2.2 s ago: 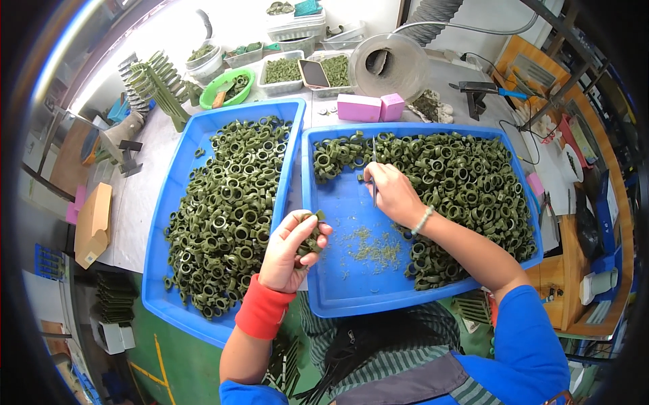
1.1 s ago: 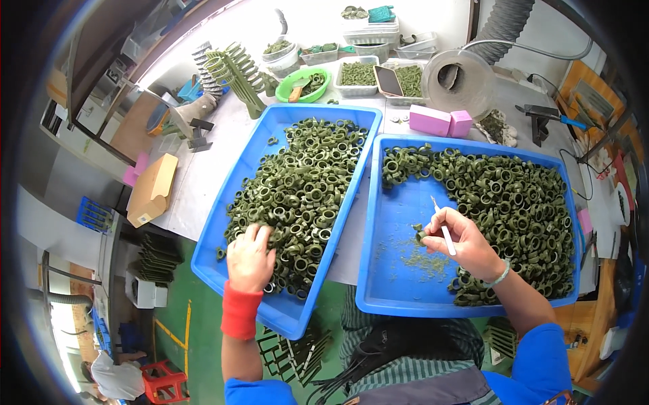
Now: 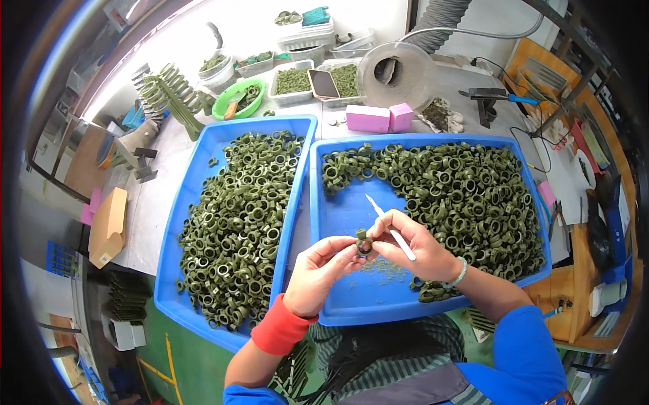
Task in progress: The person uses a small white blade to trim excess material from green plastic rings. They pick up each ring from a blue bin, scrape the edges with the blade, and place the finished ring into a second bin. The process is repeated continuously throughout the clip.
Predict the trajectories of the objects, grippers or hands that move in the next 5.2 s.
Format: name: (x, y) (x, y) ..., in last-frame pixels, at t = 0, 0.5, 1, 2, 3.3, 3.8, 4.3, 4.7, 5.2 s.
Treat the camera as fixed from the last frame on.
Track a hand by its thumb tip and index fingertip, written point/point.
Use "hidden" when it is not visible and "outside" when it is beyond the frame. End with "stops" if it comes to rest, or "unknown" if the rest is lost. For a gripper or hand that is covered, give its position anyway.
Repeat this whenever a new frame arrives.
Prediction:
small white trimming blade: (391, 229) (382, 240) (390, 233) (392, 228) (388, 239) (392, 229) (389, 214) (374, 200) (390, 232)
green plastic ring: (363, 243) (357, 249) (359, 246) (359, 243) (324, 253) (322, 255) (314, 247) hidden hidden
green plastic ring: hidden hidden hidden hidden (358, 245) (357, 241) (345, 234) hidden hidden
green plastic ring: hidden hidden hidden hidden (369, 195) (369, 195) (369, 195) (356, 210) (354, 240)
left hand: (349, 252)/(356, 239) (347, 250)/(351, 233) (353, 260)/(352, 242) (346, 255)/(346, 238) (343, 249)/(348, 237) (345, 253)/(343, 236) (332, 243)/(337, 229) (325, 238)/(332, 224) (345, 248)/(349, 243)
right hand: (377, 248)/(374, 236) (373, 256)/(370, 249) (371, 253)/(371, 239) (373, 246)/(380, 235) (368, 256)/(379, 247) (370, 252)/(384, 241) (380, 225)/(384, 220) (363, 212)/(369, 207) (369, 238)/(368, 229)

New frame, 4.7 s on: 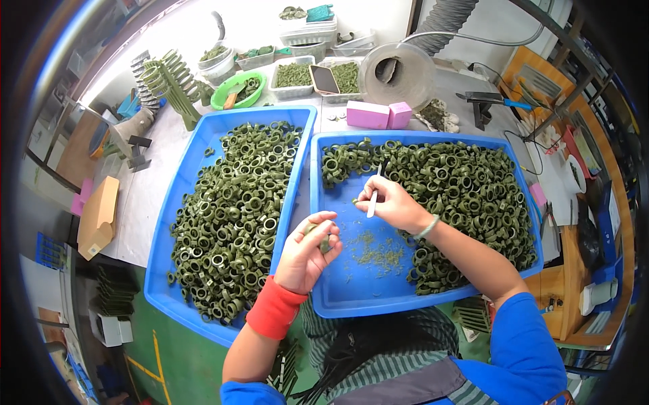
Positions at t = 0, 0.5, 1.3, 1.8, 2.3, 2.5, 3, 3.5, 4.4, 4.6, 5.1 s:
small white trimming blade: (374, 193) (393, 223) (412, 210) (393, 252) (408, 222) (407, 216) (407, 212) (394, 219) (387, 227) stops
green plastic ring: (358, 201) (361, 227) (354, 227) (348, 223) (352, 226) (350, 225) (346, 223) (348, 224) (356, 233) (358, 235) (361, 236)
left hand: (327, 227)/(334, 214) (347, 238)/(351, 234) (342, 235)/(342, 233) (335, 232)/(336, 230) (338, 232)/(340, 232) (336, 231)/(338, 232) (336, 232)/(339, 233) (338, 234)/(339, 236) (341, 236)/(349, 234) (344, 239)/(352, 233) (347, 241)/(354, 233)
right hand: (363, 205)/(369, 200) (372, 228)/(370, 220) (396, 210)/(381, 219) (369, 257)/(369, 238) (388, 220)/(377, 205) (391, 212)/(377, 204) (398, 210)/(384, 212) (378, 221)/(369, 212) (371, 233)/(361, 228) stops

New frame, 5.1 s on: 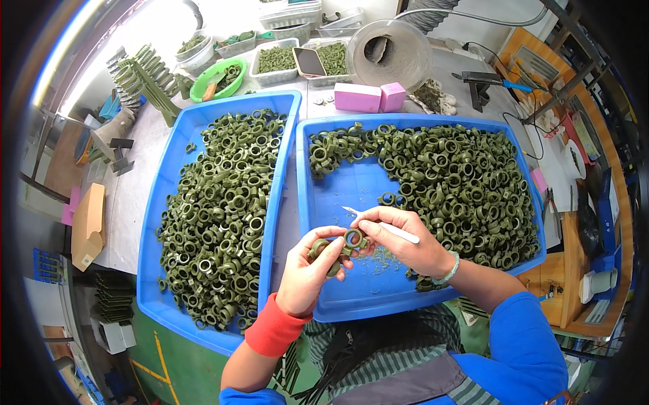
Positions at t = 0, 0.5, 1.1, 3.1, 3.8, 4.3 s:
small white trimming blade: (382, 225) (384, 221) (384, 220) (364, 150) (385, 213) (388, 218)
left hand: (339, 241)/(346, 230) (336, 240)/(345, 231) (342, 246)/(342, 231) (303, 227)/(291, 201) (341, 244)/(340, 227) (334, 243)/(330, 224)
right hand: (366, 227)/(354, 228) (366, 235)/(358, 225) (367, 237)/(358, 221) (365, 159)/(363, 158) (363, 237)/(377, 223) (365, 237)/(379, 227)

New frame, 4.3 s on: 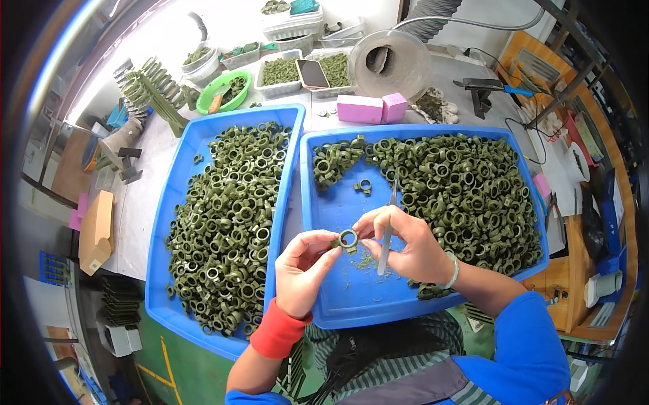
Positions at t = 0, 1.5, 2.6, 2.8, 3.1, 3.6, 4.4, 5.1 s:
green plastic ring: (348, 240) hidden hidden hidden hidden hidden hidden (309, 269)
green plastic ring: (364, 187) (343, 249) (353, 249) (354, 253) (356, 257) (359, 258) (359, 264) (347, 248)
left hand: (336, 253)/(333, 235) (330, 239)/(338, 249) (343, 254)/(346, 249) (340, 255)/(346, 253) (341, 258)/(346, 252) (349, 264)/(350, 255) (339, 261)/(346, 257) (339, 257)/(340, 240)
right hand: (366, 247)/(379, 238) (359, 255)/(369, 245) (362, 249)/(355, 243) (363, 250)/(355, 246) (366, 253)/(359, 250) (366, 261)/(361, 252) (367, 258)/(358, 258) (359, 257)/(357, 242)

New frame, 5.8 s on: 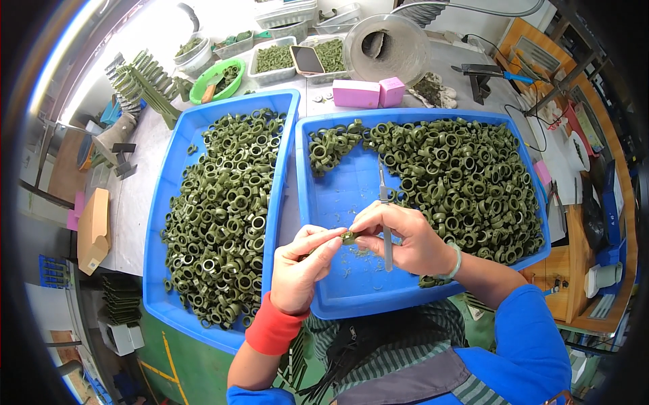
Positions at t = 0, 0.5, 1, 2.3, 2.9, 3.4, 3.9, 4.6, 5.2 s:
small white trimming blade: (385, 217) (382, 222) (388, 212) (386, 218) (384, 222) (397, 200) (382, 224) (322, 159) (359, 184)
green plastic ring: (349, 238) (348, 244) (341, 230) (362, 250) (359, 242) (353, 251) (358, 238) (314, 221) hidden
left hand: (336, 245)/(342, 231) (328, 240)/(338, 239) (333, 240)/(334, 227) (344, 245)/(354, 238) (343, 246)/(344, 235) (338, 241)/(346, 236) (341, 247)/(343, 229) (295, 219)/(310, 208) (319, 226)/(328, 221)
right hand: (361, 244)/(358, 231) (360, 241)/(352, 234) (363, 237)/(357, 225) (370, 247)/(366, 237) (364, 244)/(358, 234) (404, 187)/(367, 189) (365, 243)/(360, 231) (320, 167)/(317, 153) (360, 198)/(360, 197)

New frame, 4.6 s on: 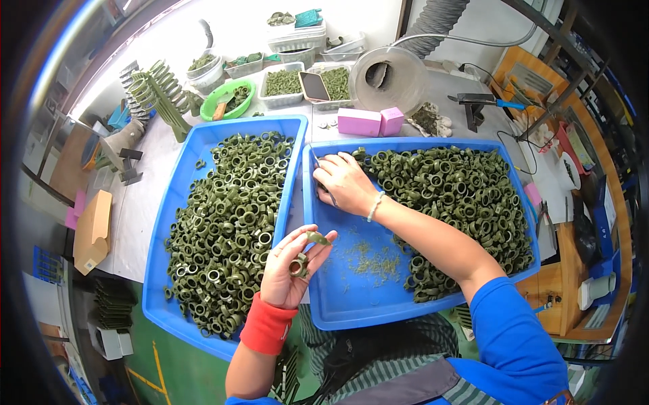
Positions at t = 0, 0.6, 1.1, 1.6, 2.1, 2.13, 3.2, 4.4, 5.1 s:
small white trimming blade: (326, 182) (359, 207) (371, 236) (377, 235) (377, 238) (377, 238) (382, 228) (366, 243) (377, 228)
green plastic ring: hidden (336, 220) (336, 220) (336, 220) (336, 220) (336, 220) (336, 220) (342, 255) (348, 242)
left hand: (301, 236)/(315, 227) (323, 243)/(331, 239) (343, 253)/(342, 235) (342, 254)/(344, 243) (339, 254)/(344, 247) (338, 254)/(344, 247) (341, 262)/(338, 247) (329, 250)/(333, 247) (336, 259)/(336, 245)
right hand: (323, 190)/(321, 177) (360, 220)/(360, 219) (359, 249)/(363, 241) (360, 251)/(360, 238) (359, 260)/(359, 243) (359, 259)/(359, 242) (363, 253)/(365, 234) (352, 267)/(357, 250) (356, 254)/(363, 237)

